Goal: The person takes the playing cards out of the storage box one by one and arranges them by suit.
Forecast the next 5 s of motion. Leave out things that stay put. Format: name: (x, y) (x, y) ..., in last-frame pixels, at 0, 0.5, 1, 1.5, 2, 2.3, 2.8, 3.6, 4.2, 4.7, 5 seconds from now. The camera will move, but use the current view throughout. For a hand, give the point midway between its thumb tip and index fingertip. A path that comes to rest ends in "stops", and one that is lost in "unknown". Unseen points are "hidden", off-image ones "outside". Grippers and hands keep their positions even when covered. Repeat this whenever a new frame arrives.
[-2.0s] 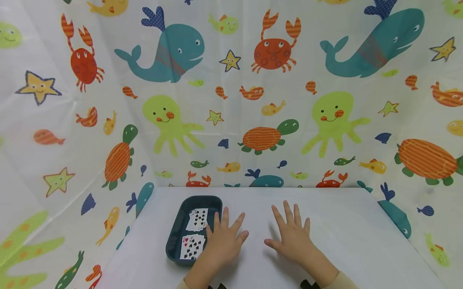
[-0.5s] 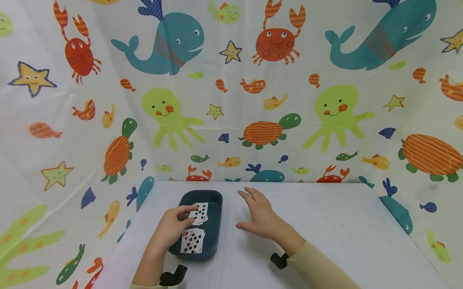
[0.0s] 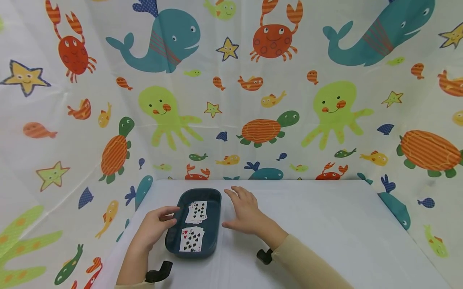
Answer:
left hand: (172, 215) (168, 219) (169, 223) stops

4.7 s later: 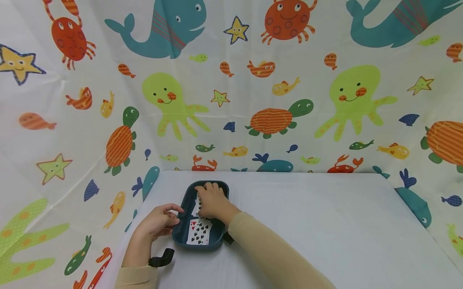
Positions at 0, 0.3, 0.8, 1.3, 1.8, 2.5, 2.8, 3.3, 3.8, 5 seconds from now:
ten of spades playing card: (199, 204) (199, 202) (202, 201) (211, 200) (224, 196) (242, 197) (241, 200) (240, 202) (240, 201) hidden
right hand: (191, 201) (190, 199) (193, 199) (201, 198) (214, 193) (233, 196) (233, 198) (232, 202) (231, 200) (216, 198)

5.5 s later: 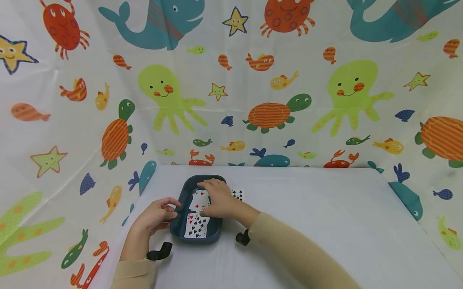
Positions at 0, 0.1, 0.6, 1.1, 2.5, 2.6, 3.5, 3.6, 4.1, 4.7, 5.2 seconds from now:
two of hearts playing card: (200, 200) (200, 200) (200, 200) (197, 200) (194, 200) (193, 200) (195, 199) (197, 198) (207, 197) (230, 193) (251, 195)
right hand: (193, 199) (191, 200) (185, 202) (189, 198) (189, 199) (188, 200) (190, 197) (191, 196) (201, 195) (225, 193) (247, 195)

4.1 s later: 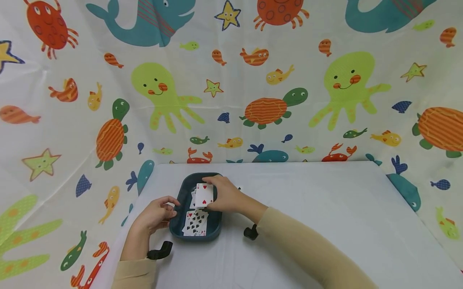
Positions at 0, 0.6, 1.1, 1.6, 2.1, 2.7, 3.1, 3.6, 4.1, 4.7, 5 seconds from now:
two of hearts playing card: (205, 195) (228, 191) (249, 192) (256, 193) stops
right hand: (199, 194) (223, 190) (245, 192) (252, 193) (252, 194) (244, 189) (229, 190) (206, 197) (190, 203) (186, 200) (188, 199)

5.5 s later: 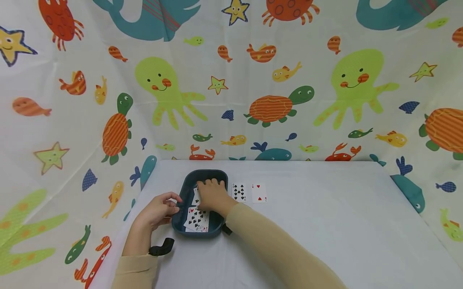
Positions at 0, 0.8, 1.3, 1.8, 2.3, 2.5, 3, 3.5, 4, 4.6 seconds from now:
four of clubs playing card: (198, 196) (197, 195) (197, 192) (203, 192) (212, 194) (219, 196) (244, 197) (270, 198) (280, 195) (279, 193)
right hand: (193, 195) (193, 194) (192, 191) (197, 189) (205, 193) (212, 195) (239, 197) (266, 197) (275, 193) (273, 190)

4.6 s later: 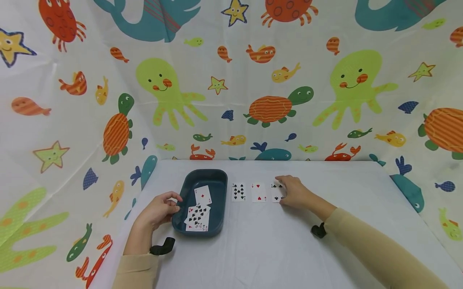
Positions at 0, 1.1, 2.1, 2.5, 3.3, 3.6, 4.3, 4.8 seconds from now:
right hand: (273, 190) (235, 191) (196, 192) (194, 195) (195, 196) (194, 198) stops

